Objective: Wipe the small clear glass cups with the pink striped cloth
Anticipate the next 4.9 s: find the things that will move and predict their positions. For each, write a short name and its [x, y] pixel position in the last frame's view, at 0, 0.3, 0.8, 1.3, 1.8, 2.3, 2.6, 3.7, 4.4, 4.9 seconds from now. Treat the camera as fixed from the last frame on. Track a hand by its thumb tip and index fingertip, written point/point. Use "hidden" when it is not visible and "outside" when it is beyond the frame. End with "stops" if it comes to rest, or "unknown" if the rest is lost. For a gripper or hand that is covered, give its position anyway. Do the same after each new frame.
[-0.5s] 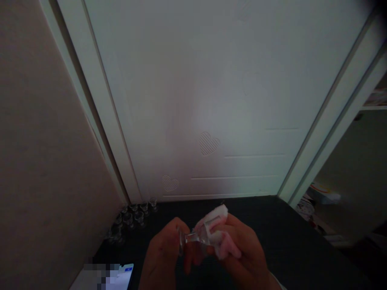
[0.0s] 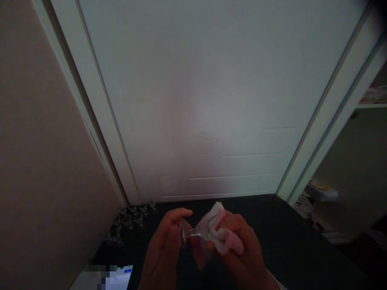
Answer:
small clear stemmed glass cup: [201, 230] [204, 227] [207, 230] [207, 228] [207, 227] [208, 227] [210, 229] [222, 227] [204, 207] [207, 218]
pink and white striped cloth: [216, 233] [219, 231] [223, 232] [225, 231] [222, 230] [221, 230] [222, 230] [232, 226] [226, 228] [223, 225]
left hand: [178, 223]/[191, 219] [193, 237]/[190, 213] [195, 238]/[192, 217] [196, 238]/[193, 220] [198, 239]/[200, 253] [195, 236]/[198, 259] [198, 238]/[200, 261] [219, 246]/[214, 231] [199, 220]/[201, 215] [199, 224]/[201, 218]
right hand: [208, 236]/[217, 246] [216, 238]/[216, 249] [217, 241]/[218, 249] [219, 239]/[217, 240] [208, 228]/[216, 231] [222, 230]/[215, 237] [225, 226]/[218, 235] [244, 213]/[229, 229] [241, 209]/[218, 201] [241, 220]/[211, 214]

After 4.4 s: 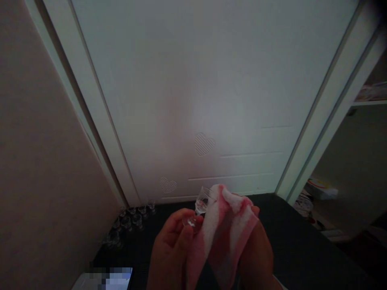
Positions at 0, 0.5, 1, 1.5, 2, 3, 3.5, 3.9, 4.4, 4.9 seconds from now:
small clear stemmed glass cup: [200, 207] [203, 218] [193, 228] [192, 227] [191, 228] [189, 223] [193, 225] [189, 221] stops
pink and white striped cloth: [223, 228] [218, 226] [207, 236] [207, 236] [207, 238] [218, 225] [214, 226] [207, 223] [217, 221] [209, 219]
left hand: [194, 221]/[197, 216] [194, 225]/[197, 218] [178, 231]/[186, 214] [177, 233]/[184, 215] [175, 236]/[182, 215] [176, 238]/[182, 229] [182, 244]/[187, 235] [181, 236]/[187, 226] [185, 236]/[190, 231] [183, 236]/[189, 228]
right hand: [238, 209]/[214, 201] [236, 219]/[207, 214] [203, 236]/[199, 247] [204, 238]/[196, 243] [203, 239]/[196, 246] [230, 214]/[214, 214] [231, 209]/[205, 205] [219, 222]/[195, 199] [229, 198]/[208, 190] [222, 217]/[202, 203]

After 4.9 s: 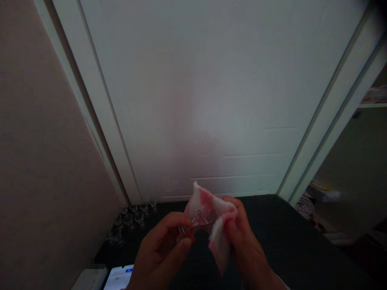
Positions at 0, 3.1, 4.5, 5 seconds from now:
small clear stemmed glass cup: [197, 221] hidden [178, 239] [184, 240]
pink and white striped cloth: [213, 219] [204, 235] [193, 240] [200, 236]
left hand: [189, 235]/[194, 227] [187, 230]/[201, 212] [161, 225]/[177, 232] [167, 235]/[170, 267]
right hand: [226, 217]/[206, 203] [200, 209]/[195, 215] [183, 253]/[184, 260] [192, 249]/[190, 257]

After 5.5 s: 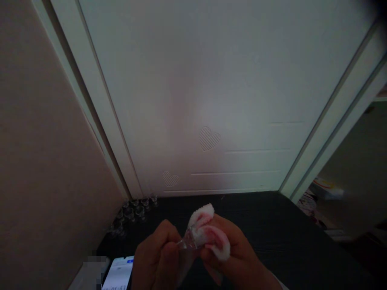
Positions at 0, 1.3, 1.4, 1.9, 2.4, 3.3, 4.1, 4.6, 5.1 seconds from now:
small clear stemmed glass cup: [191, 238] [184, 222] [184, 220] [201, 212] [199, 216] [213, 220] [218, 217] [220, 216] [222, 216]
pink and white striped cloth: [207, 234] [204, 225] [204, 225] [217, 229] [226, 232] [222, 225] [222, 234] [224, 231] [227, 231]
left hand: [171, 235]/[177, 266] [193, 221]/[191, 220] [191, 221]/[193, 215] [195, 226]/[188, 210] [187, 226]/[183, 215] [214, 242]/[216, 233] [224, 245]/[221, 233] [222, 239]/[220, 228] [212, 239]/[215, 225]
right hand: [199, 251]/[196, 257] [202, 220]/[189, 225] [200, 219]/[189, 226] [223, 208]/[207, 219] [248, 213]/[210, 230] [223, 206]/[210, 207] [225, 197]/[219, 218] [231, 199]/[225, 218] [241, 203]/[230, 218]

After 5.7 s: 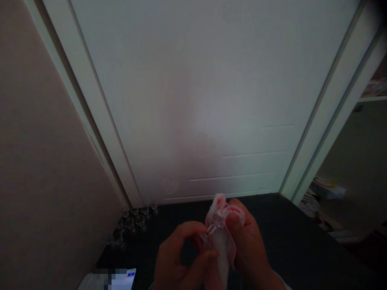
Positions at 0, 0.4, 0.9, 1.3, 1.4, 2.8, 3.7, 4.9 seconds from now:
small clear stemmed glass cup: [215, 225] [209, 225] [202, 228] [212, 222] [210, 223] [201, 218] [194, 226] [191, 226]
pink and white striped cloth: [223, 235] [220, 235] [216, 236] [219, 236] [218, 237] [217, 234] [209, 236] [208, 235]
left hand: [211, 249]/[207, 234] [203, 239]/[199, 227] [182, 224]/[196, 235] [198, 247]/[202, 228] [195, 243]/[198, 224] [192, 237]/[190, 219] [192, 236]/[190, 220] [185, 227]/[189, 228]
right hand: [228, 213]/[222, 226] [224, 224]/[216, 231] [213, 235]/[208, 240] [222, 214]/[216, 228] [220, 214]/[214, 228] [230, 217]/[208, 221] [214, 224]/[207, 229] [211, 225]/[204, 237]

